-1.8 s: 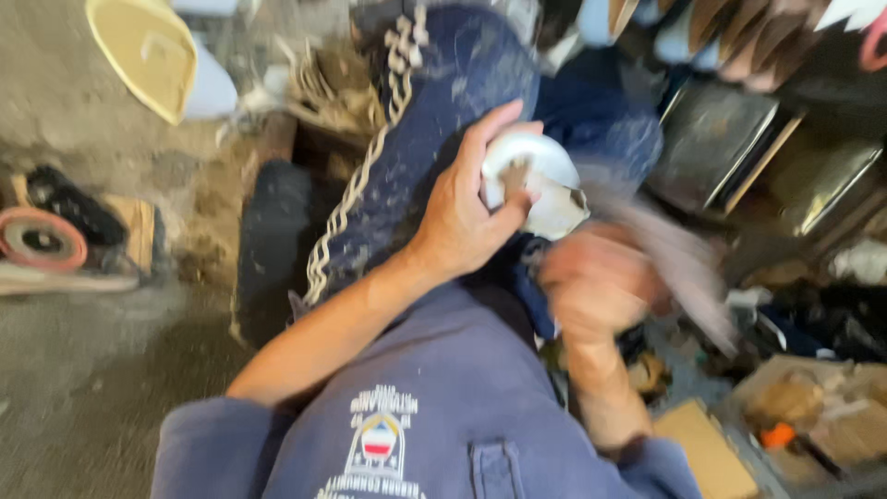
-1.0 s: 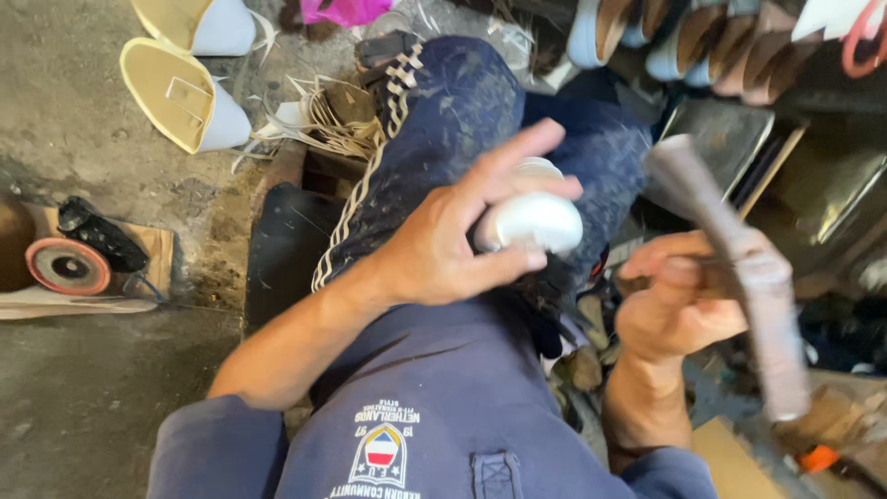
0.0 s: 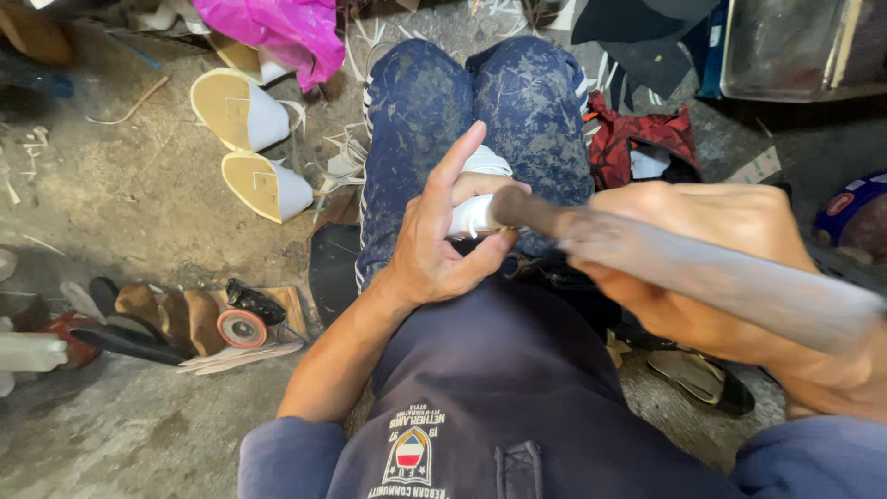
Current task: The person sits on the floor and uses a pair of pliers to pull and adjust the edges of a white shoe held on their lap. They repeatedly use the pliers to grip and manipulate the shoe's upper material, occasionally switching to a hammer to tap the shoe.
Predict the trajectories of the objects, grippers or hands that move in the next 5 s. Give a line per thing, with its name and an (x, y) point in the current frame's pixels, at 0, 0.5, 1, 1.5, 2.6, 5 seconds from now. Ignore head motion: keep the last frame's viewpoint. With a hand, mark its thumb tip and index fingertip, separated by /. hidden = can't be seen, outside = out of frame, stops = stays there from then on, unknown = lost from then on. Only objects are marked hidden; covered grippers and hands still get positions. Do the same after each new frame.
white strap shoe: (478, 197) (461, 185) (452, 185) (447, 174) (432, 173) (451, 159)
cobbler's hammer: (638, 252) (597, 248) (608, 230) (551, 233) (534, 218) hidden
left hand: (505, 232)/(471, 133) (479, 215)/(433, 115) (458, 216)/(419, 113) (441, 209)/(405, 108) (406, 195)/(378, 95) (447, 209)/(423, 166)
right hand: (590, 252)/(572, 222) (564, 256)/(560, 228) (567, 240)/(560, 217) (512, 240)/(513, 206) (499, 222)/(500, 203) outside

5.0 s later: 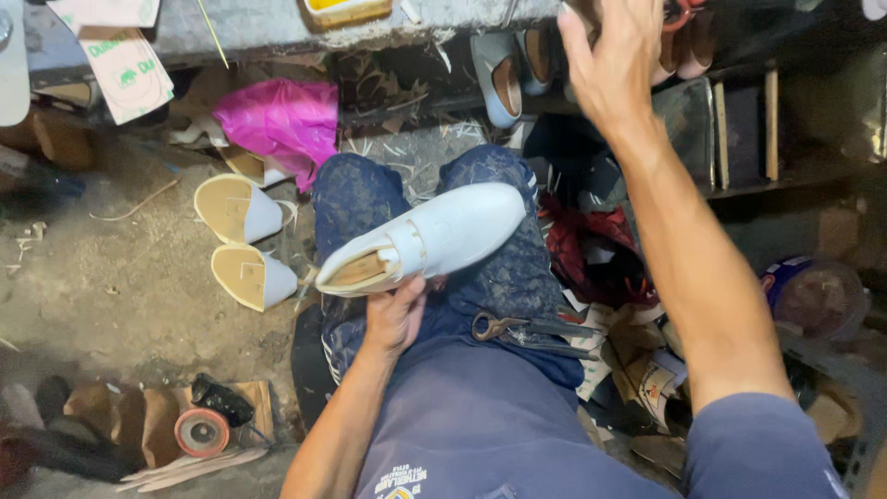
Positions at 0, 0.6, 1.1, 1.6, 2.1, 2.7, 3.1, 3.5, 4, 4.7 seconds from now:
white strap shoe: (427, 238) (430, 222) (427, 236) (442, 264) (482, 240) (478, 237) (472, 226) (480, 226) (471, 214) (465, 222)
dark metal pincer pliers: (527, 333) (549, 339) (561, 314) (554, 318) (556, 275) (558, 302) (532, 247) (541, 234) (527, 220) (552, 262)
left hand: (424, 279)/(403, 244) (388, 208)/(431, 184) (384, 222)/(434, 199) (423, 267)/(376, 222) (487, 258)/(499, 210) (502, 254)/(485, 198) (470, 235)/(487, 202) (492, 248)/(497, 199) (466, 222)/(488, 196) (474, 238)/(478, 194)
right hand: (567, 13)/outside (573, 336)/(567, 323) (554, 304)/(535, 309) (554, 306)/(533, 293) (587, 298)/(569, 245) (591, 326)/(591, 297) (558, 274)/(537, 279) (579, 261)/(541, 254) (564, 243)/(579, 254) (609, 300)/(590, 269)

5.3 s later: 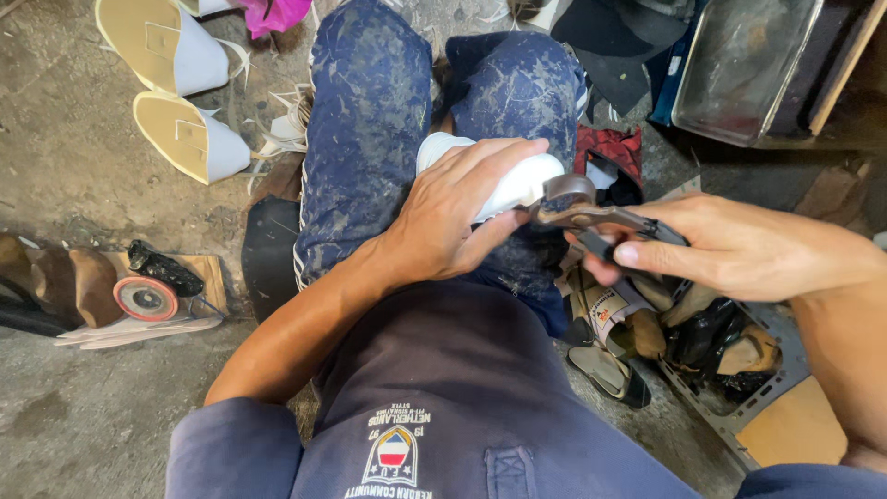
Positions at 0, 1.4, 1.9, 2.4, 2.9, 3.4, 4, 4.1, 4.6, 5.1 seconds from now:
dark metal pincer pliers: (593, 219) (581, 229) (602, 216) (576, 226) (593, 211) (572, 226) (580, 224) (570, 236) (583, 212) (562, 232)
left hand: (523, 212)/(539, 147) (528, 195)/(546, 144) (525, 200)/(543, 150) (520, 182)/(540, 139) stops
right hand: (611, 250)/(602, 282) (613, 264)/(617, 221) (660, 237)/(634, 187) (601, 256)/(604, 210) (644, 223)/(615, 181) (601, 244)/(593, 208) (628, 238)/(608, 211) (601, 265)/(596, 225) (616, 236)/(605, 198) (583, 255)/(587, 225)

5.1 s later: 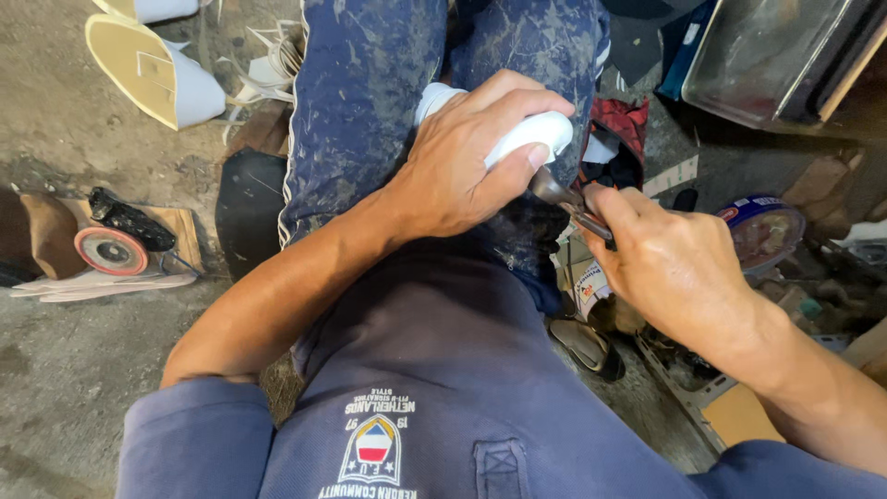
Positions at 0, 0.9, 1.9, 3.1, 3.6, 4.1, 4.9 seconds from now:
white strap shoe: (504, 133) (512, 121) (504, 129) (455, 132) (468, 133) (459, 136) (457, 130)
cobbler's hammer: hidden hidden hidden hidden (833, 103) (758, 147) (753, 98)
dark metal pincer pliers: (571, 207) (596, 193) (580, 197) (524, 241) stops
left hand: (535, 152)/(563, 110) (541, 137)/(572, 103) (540, 142)/(564, 109) (568, 145)/(558, 61) (564, 153)/(553, 28) (570, 153)/(560, 23) (559, 143)/outside
right hand: (591, 233)/(599, 201) (646, 207)/(623, 158) (584, 209)/(592, 196) unknown

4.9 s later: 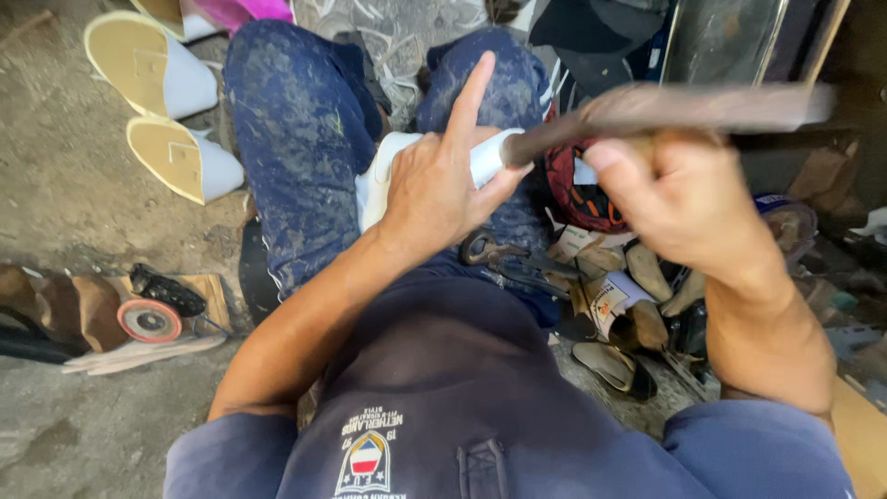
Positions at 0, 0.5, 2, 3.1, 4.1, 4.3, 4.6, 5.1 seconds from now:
white strap shoe: (430, 172) (446, 162) (432, 126) (428, 123) (433, 115) (433, 105) (428, 113) (414, 183)
cobbler's hammer: (658, 114) (651, 116) (595, 191) (498, 161) (508, 179) (591, 190) (490, 164) (639, 179)
left hand: (521, 171)/(480, 60) (517, 159)/(476, 50) (451, 125)/(380, 45) (455, 117)/(384, 35) (454, 111)/(381, 27) (459, 114)/(379, 30) (447, 114)/(380, 28) (496, 213)/(481, 93)
right hand: (612, 138)/(604, 148) (618, 139)/(605, 170) (518, 187)/(524, 178) (481, 170)/(479, 136) (506, 164)/(502, 162) (502, 183)/(526, 189) (476, 172)/(466, 122) (605, 174)/(617, 136)

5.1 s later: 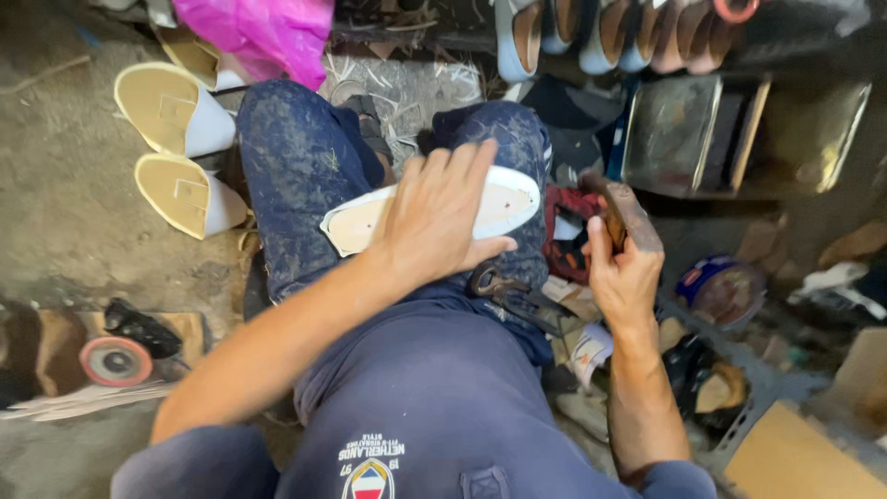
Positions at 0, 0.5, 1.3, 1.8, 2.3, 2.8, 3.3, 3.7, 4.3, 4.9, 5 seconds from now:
white strap shoe: (432, 212) (451, 218) (451, 210) (444, 217) (445, 218) (468, 201) (461, 218) (452, 213) (462, 203) (473, 198) (482, 197)
cobbler's hammer: (621, 215) (581, 239) (723, 288) (782, 264) (586, 239) (670, 230) (663, 251) (647, 255) (650, 225) (631, 197) (658, 192)
left hand: (501, 242)/(495, 141) (519, 236)/(489, 165) (515, 239)/(488, 171) (505, 245)/(487, 172) (515, 240)/(494, 170) (514, 232)/(489, 167) (551, 231)/(529, 199) (537, 230)/(525, 203) (540, 218)/(526, 194) (543, 213)/(532, 193) (547, 212)/(533, 192)
right hand: (593, 211)/(602, 180) (560, 248)/(561, 230) (633, 262)/(636, 251) (770, 332)/(754, 278) (565, 249)/(568, 230) (634, 237)/(621, 240) (631, 267)/(622, 242) (604, 261)/(606, 235) (624, 240)/(621, 226) (606, 223)/(605, 192) (620, 214)/(607, 189)

